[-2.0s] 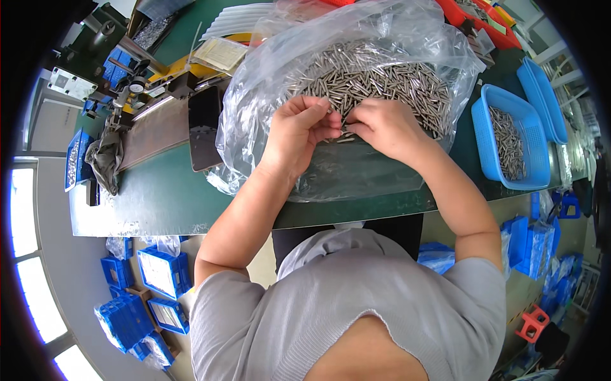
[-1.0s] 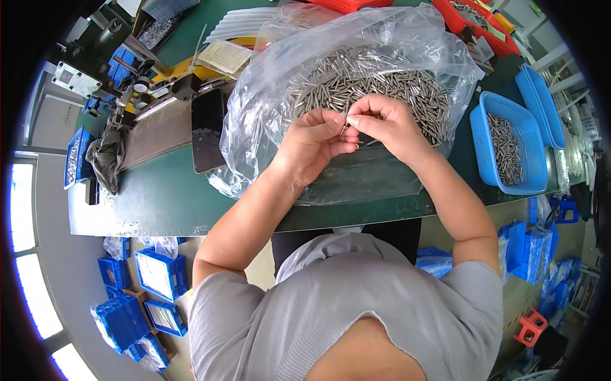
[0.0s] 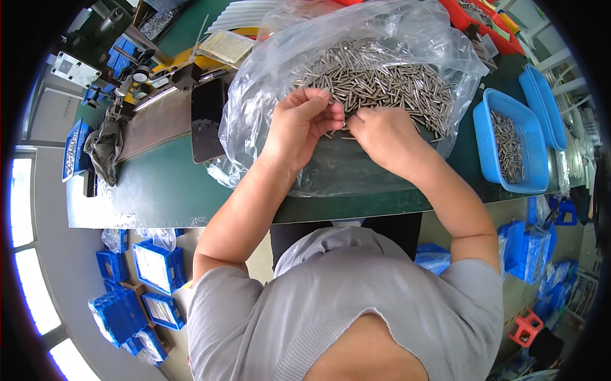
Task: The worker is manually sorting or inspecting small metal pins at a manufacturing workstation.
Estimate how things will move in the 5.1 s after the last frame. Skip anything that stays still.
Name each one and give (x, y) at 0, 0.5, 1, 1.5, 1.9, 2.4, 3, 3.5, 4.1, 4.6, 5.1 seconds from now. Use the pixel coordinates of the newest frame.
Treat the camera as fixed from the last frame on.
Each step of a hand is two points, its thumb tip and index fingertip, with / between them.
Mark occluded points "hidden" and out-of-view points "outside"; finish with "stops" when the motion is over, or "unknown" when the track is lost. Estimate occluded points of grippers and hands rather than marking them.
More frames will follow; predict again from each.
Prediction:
small metal ring gauge: (331, 101) (348, 117) (349, 119) (342, 109) (334, 104) (331, 103) (335, 109) (346, 120) (336, 116) (330, 106) (340, 108)
small steel pin: hidden hidden hidden hidden hidden hidden (349, 124) (353, 114) (425, 76) hidden hidden
left hand: (322, 95)/(330, 96) (342, 106)/(347, 111) (343, 107)/(350, 115) (335, 100)/(339, 105) (326, 96)/(332, 100) (324, 93)/(327, 99) (330, 98)/(334, 104) (340, 107)/(347, 116) (333, 105)/(338, 110) (328, 96)/(332, 101) (331, 97)/(338, 102)
right hand: (358, 133)/(362, 130) (368, 101)/(362, 100) (357, 112)/(354, 110) (363, 98)/(358, 102) (382, 96)/(377, 95) (361, 135)/(361, 123) (361, 119)/(365, 113) (360, 108)/(366, 109) (438, 75)/(442, 75) (441, 119)/(439, 108) (380, 125)/(382, 115)

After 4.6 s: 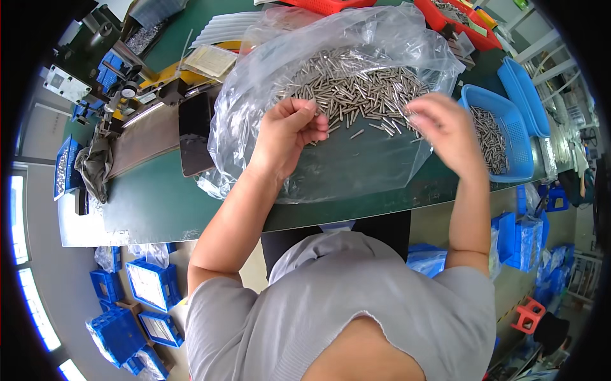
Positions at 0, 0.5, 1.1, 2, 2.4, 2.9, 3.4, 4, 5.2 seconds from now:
small metal ring gauge: (316, 112) (326, 114) (326, 117) (313, 108) (315, 110) (318, 112) (331, 123) hidden (330, 121)
small steel pin: hidden hidden (344, 112) (355, 86) hidden hidden hidden hidden hidden
left hand: (314, 103)/(318, 108) (317, 104)/(324, 109) (318, 107)/(326, 114) (308, 103)/(313, 106) (295, 96)/(302, 96) (311, 103)/(317, 108) (324, 113)/(330, 120) stops
right hand: (424, 119)/(421, 109) (365, 129)/(367, 119) (359, 114)/(359, 110) (362, 81)/(354, 88) (332, 139)/(331, 129) (347, 114)/(349, 111) (345, 113)/(350, 111) (332, 114)/(336, 117) (352, 103)/(348, 107)

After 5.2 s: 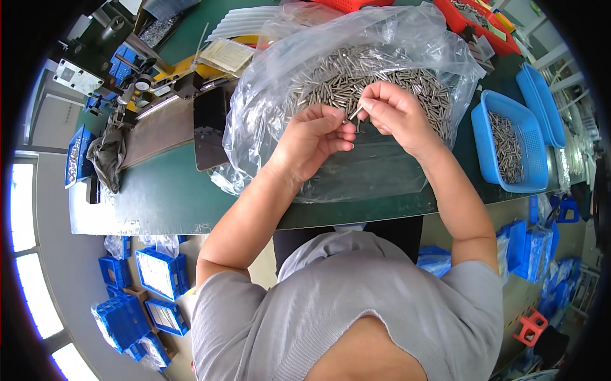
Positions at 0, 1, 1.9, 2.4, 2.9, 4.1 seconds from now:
small metal ring gauge: (344, 121) (337, 112) (338, 114) (348, 122) (351, 126) (333, 110)
left hand: (336, 112)/(343, 116) (329, 106)/(333, 109) (331, 106)/(336, 111) (340, 113)/(346, 117) (343, 115)/(349, 120) (327, 103)/(331, 108)
right hand: (366, 103)/(362, 108) (380, 94)/(376, 96) (366, 128)/(370, 128) (364, 104)/(357, 101) (364, 113)/(362, 113) (377, 98)/(374, 98)

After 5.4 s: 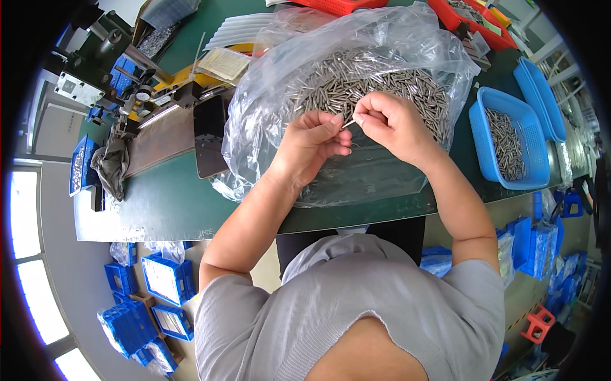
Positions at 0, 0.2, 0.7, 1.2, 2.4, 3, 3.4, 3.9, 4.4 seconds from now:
left hand: (334, 117)/(342, 122) (334, 117)/(342, 123) (338, 120)/(343, 127) (338, 117)/(343, 120) (323, 109)/(328, 113) (322, 106)/(324, 112) (333, 117)/(340, 122) (336, 118)/(344, 124) (332, 113)/(337, 120)
right hand: (359, 119)/(364, 117) (359, 117)/(365, 116) (355, 121)/(361, 119) (351, 122)/(353, 123) (383, 130)/(379, 115) (361, 136)/(358, 127) (358, 118)/(359, 116) (352, 122)/(352, 124) (374, 95)/(368, 97)

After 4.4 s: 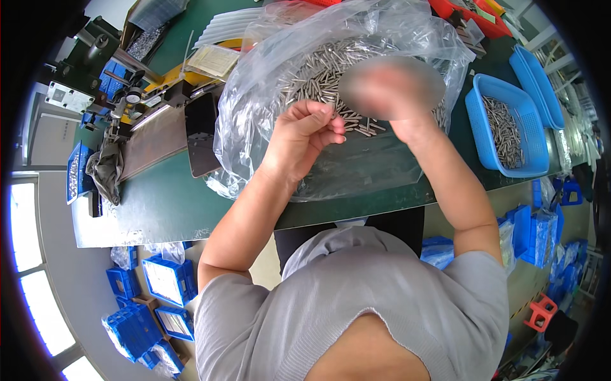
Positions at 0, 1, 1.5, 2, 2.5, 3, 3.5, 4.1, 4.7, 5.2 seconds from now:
right hand: (367, 85)/(361, 87) (354, 109)/(359, 109) (350, 107)/(348, 109) (350, 106)/(348, 110) (341, 112)/(342, 116) (372, 100)/(371, 101) (368, 114)/(369, 109) (356, 116)/(357, 120) (347, 107)/(348, 112) (376, 109)/(374, 105)

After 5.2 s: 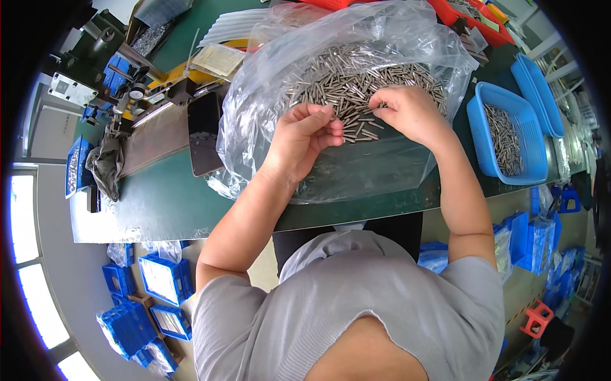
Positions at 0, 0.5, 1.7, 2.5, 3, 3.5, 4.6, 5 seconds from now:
small metal ring gauge: hidden hidden (341, 126) (341, 124) (340, 123) (342, 123) (334, 119) (330, 118)
small steel pin: hidden hidden hidden hidden (362, 117) (343, 114) (396, 102) hidden
right hand: (378, 114)/(377, 110) (369, 122)/(368, 116) (351, 125)/(355, 124) (379, 128)/(377, 120) (361, 112)/(362, 111) (349, 105)/(345, 102) (382, 81)/(379, 83) (368, 130)/(360, 122)

